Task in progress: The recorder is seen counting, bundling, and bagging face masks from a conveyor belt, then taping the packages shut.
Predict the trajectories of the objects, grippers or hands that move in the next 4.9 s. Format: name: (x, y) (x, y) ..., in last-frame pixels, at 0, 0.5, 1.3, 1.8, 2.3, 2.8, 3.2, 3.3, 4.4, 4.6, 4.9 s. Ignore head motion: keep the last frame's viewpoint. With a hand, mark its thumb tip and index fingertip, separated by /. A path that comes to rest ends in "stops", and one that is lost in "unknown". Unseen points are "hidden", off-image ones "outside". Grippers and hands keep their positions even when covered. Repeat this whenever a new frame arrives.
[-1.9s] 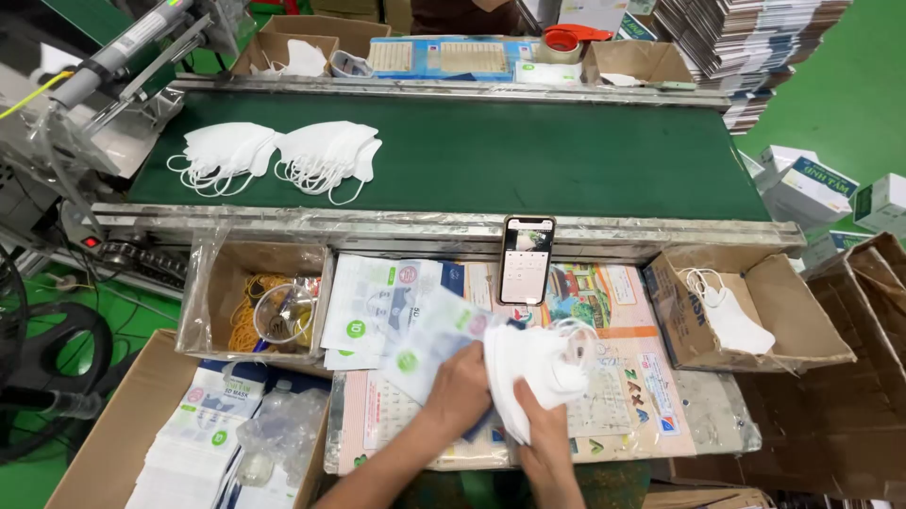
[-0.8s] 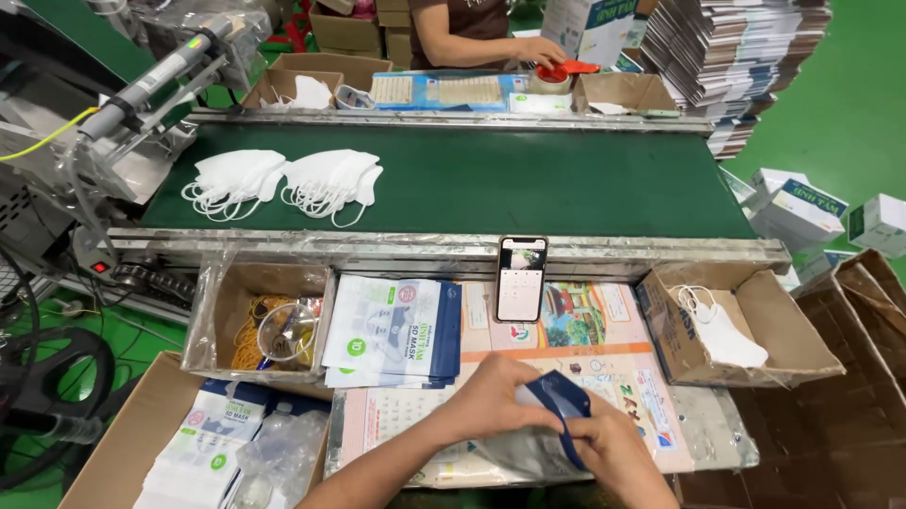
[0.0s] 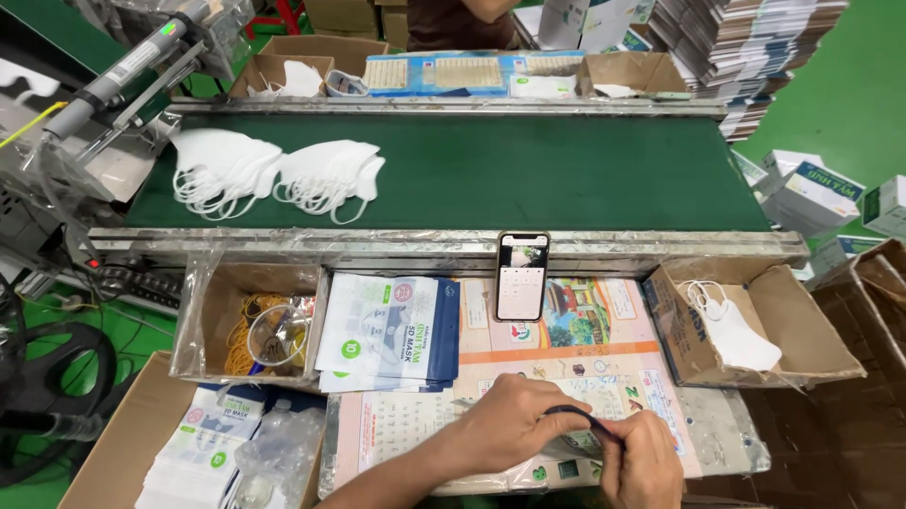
white and blue mask pouch: (573, 431) (595, 339) (583, 358) stops
stack of white masks: (330, 177) (330, 177) (541, 342) (632, 400) (499, 447) (508, 453) (518, 495) (523, 420) (488, 435) hidden hidden
white and blue mask pouch: hidden hidden hidden hidden hidden hidden hidden hidden (478, 350) (488, 400) (497, 445)
left hand: (580, 422)/(582, 415) (539, 241)/(512, 175) (504, 346)/(518, 320) (461, 373)/(474, 342) (505, 436)/(507, 399) (513, 458)/(519, 412) (507, 498)/(547, 478) (510, 397)/(513, 372) (499, 404)/(484, 344) (536, 452)/(548, 408) (516, 489)/(530, 425)
right hand: (601, 430)/(608, 425) (606, 364)/(639, 322) (595, 384)/(651, 315) (632, 395)/(646, 380) (554, 429)/(640, 373) (500, 443)/(512, 375) (511, 467)/(515, 413) (513, 451)/(515, 427) (500, 427)/(509, 390) (537, 432)/(530, 407) (543, 448)/(532, 417)

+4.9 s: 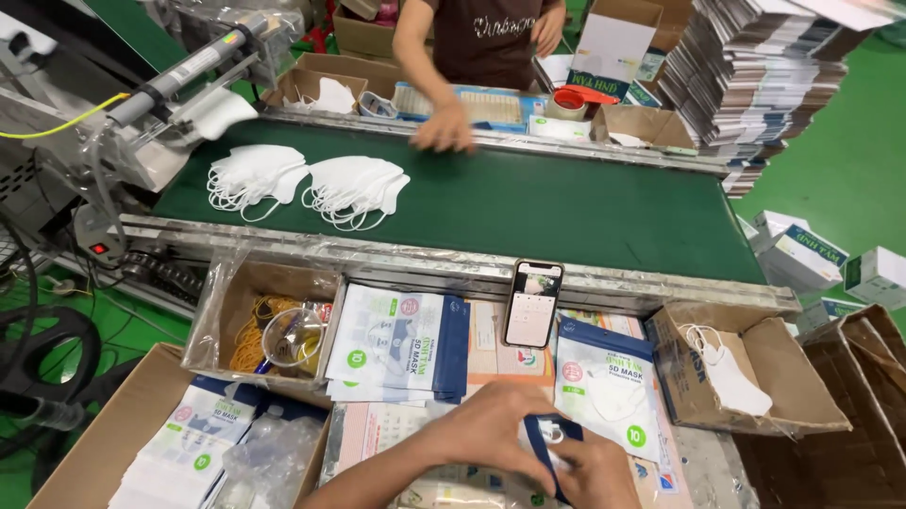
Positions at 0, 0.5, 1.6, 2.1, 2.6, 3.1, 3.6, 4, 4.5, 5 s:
white and blue mask pouch: (517, 460) (541, 466) (599, 389) (607, 376) stops
stack of white masks: (256, 178) (256, 178) (256, 178) (376, 186) (532, 466) (565, 452) (502, 467) (494, 478) (499, 490) (544, 445)
white and blue mask pouch: (399, 341) (399, 341) (399, 341) (399, 341) (399, 341) (399, 341) (399, 341) (399, 341) (399, 341) (390, 361)
left hand: (549, 492)/(564, 432) (551, 458)/(552, 439) (442, 229)/(406, 164) (372, 205)/(371, 184) (506, 458)/(500, 432) outside/(522, 412) (501, 492)/(489, 409) (509, 496)/(481, 401) (512, 496)/(515, 407) (467, 342)/(458, 337)
right hand: (554, 472)/(545, 440) (572, 463)/(582, 442) (606, 406)/(630, 373) (621, 398)/(629, 381) (543, 481)/(549, 435) (576, 441)/(614, 418) (512, 476)/(525, 427) (494, 471)/(502, 427) (496, 476)/(501, 422) (533, 461)/(543, 439)

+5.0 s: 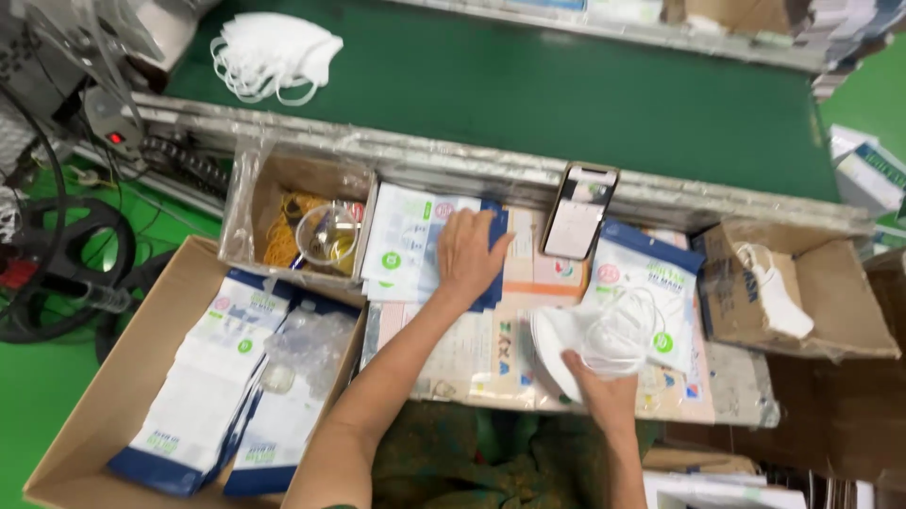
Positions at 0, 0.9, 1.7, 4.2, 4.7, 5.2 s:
stack of white masks: (592, 339) (570, 333) hidden hidden hidden hidden
white and blue mask pouch: (429, 246) (531, 268) (569, 364) (665, 283) stops
left hand: (509, 234)/(500, 227) (559, 312)/(562, 245) (590, 387)/(590, 352) unknown
right hand: (566, 353)/(577, 334) (567, 340)/(581, 317) (592, 383)/(591, 369) (543, 360)/(545, 355) (541, 356)/(544, 350) (553, 336)/(565, 309)

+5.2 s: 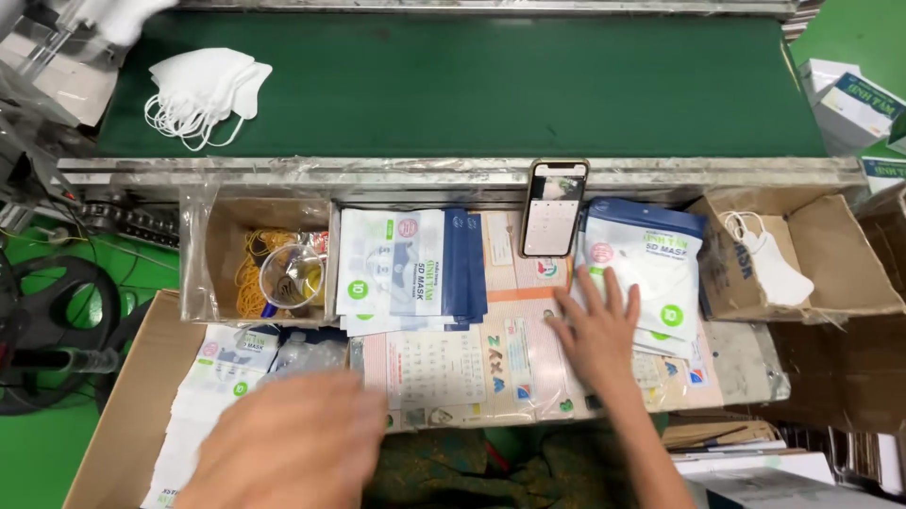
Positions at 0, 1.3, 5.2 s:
stack of white masks: (207, 92) (339, 52) (589, 453)
left hand: (380, 457)/(374, 428) (403, 65)/outside (532, 485)/(537, 453)
right hand: (546, 319)/(555, 291) (556, 341)/(559, 310) unknown

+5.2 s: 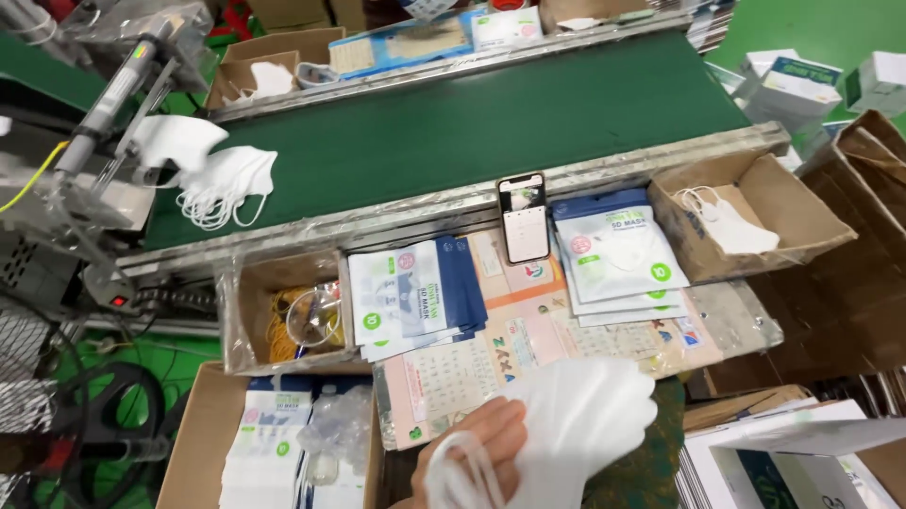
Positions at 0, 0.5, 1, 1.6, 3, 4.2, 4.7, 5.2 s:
stack of white masks: (566, 424) (502, 412) (515, 381) (546, 356) (536, 391) hidden hidden hidden
white and blue mask pouch: (411, 290) (411, 290) (411, 290) (411, 290) (549, 396) (583, 324) (580, 252) (580, 252)
left hand: (512, 458)/(509, 426) (504, 420)/(494, 385) (507, 397)/(500, 359) (482, 318)/(475, 310) (555, 431)/(549, 365) (503, 292)/(497, 270) (382, 218)/(375, 221) (362, 180)/(328, 143)

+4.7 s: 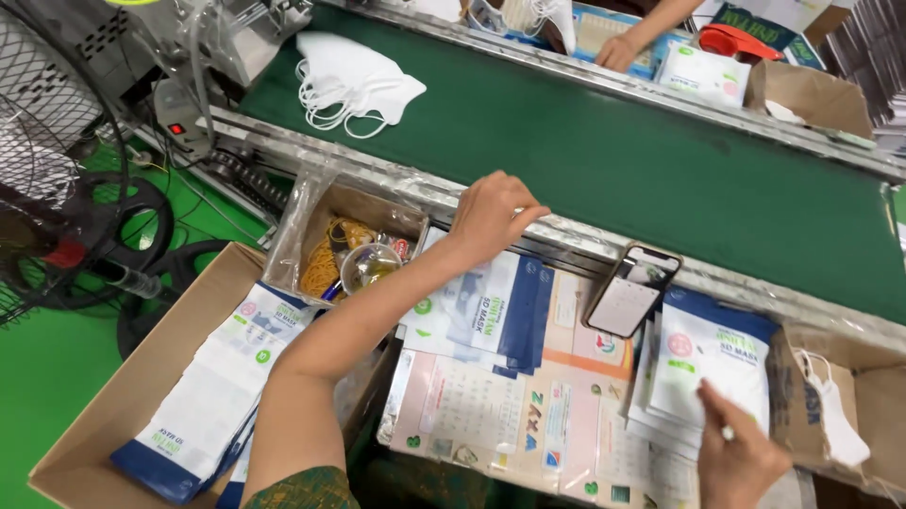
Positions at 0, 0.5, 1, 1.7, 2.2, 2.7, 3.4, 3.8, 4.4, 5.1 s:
stack of white masks: (357, 82) (357, 82) (428, 90) outside (599, 400) (570, 417) (569, 477) (622, 423) (611, 395) (617, 473)
white and blue mask pouch: (474, 304) (474, 304) (474, 304) (474, 304) (474, 304) (474, 304) (474, 304) (470, 286) (532, 329) (591, 484)
left hand: (545, 212)/(533, 211) (530, 156)/(521, 102) (443, 114)/(430, 80) (548, 383)/(564, 358) (591, 471)/(592, 410) (579, 465)/(569, 378) (560, 479)/(564, 466) (539, 289)/(527, 285) (565, 373)/(570, 362) (627, 507)/(644, 460)
right hand: (707, 393)/(709, 386) (620, 410)/(628, 437) (614, 403)/(639, 373) (686, 487)/(702, 427) (623, 458)/(662, 442) (573, 447)/(593, 416) (564, 437)/(606, 380) (584, 440)/(610, 411) (582, 420)/(601, 395) outside

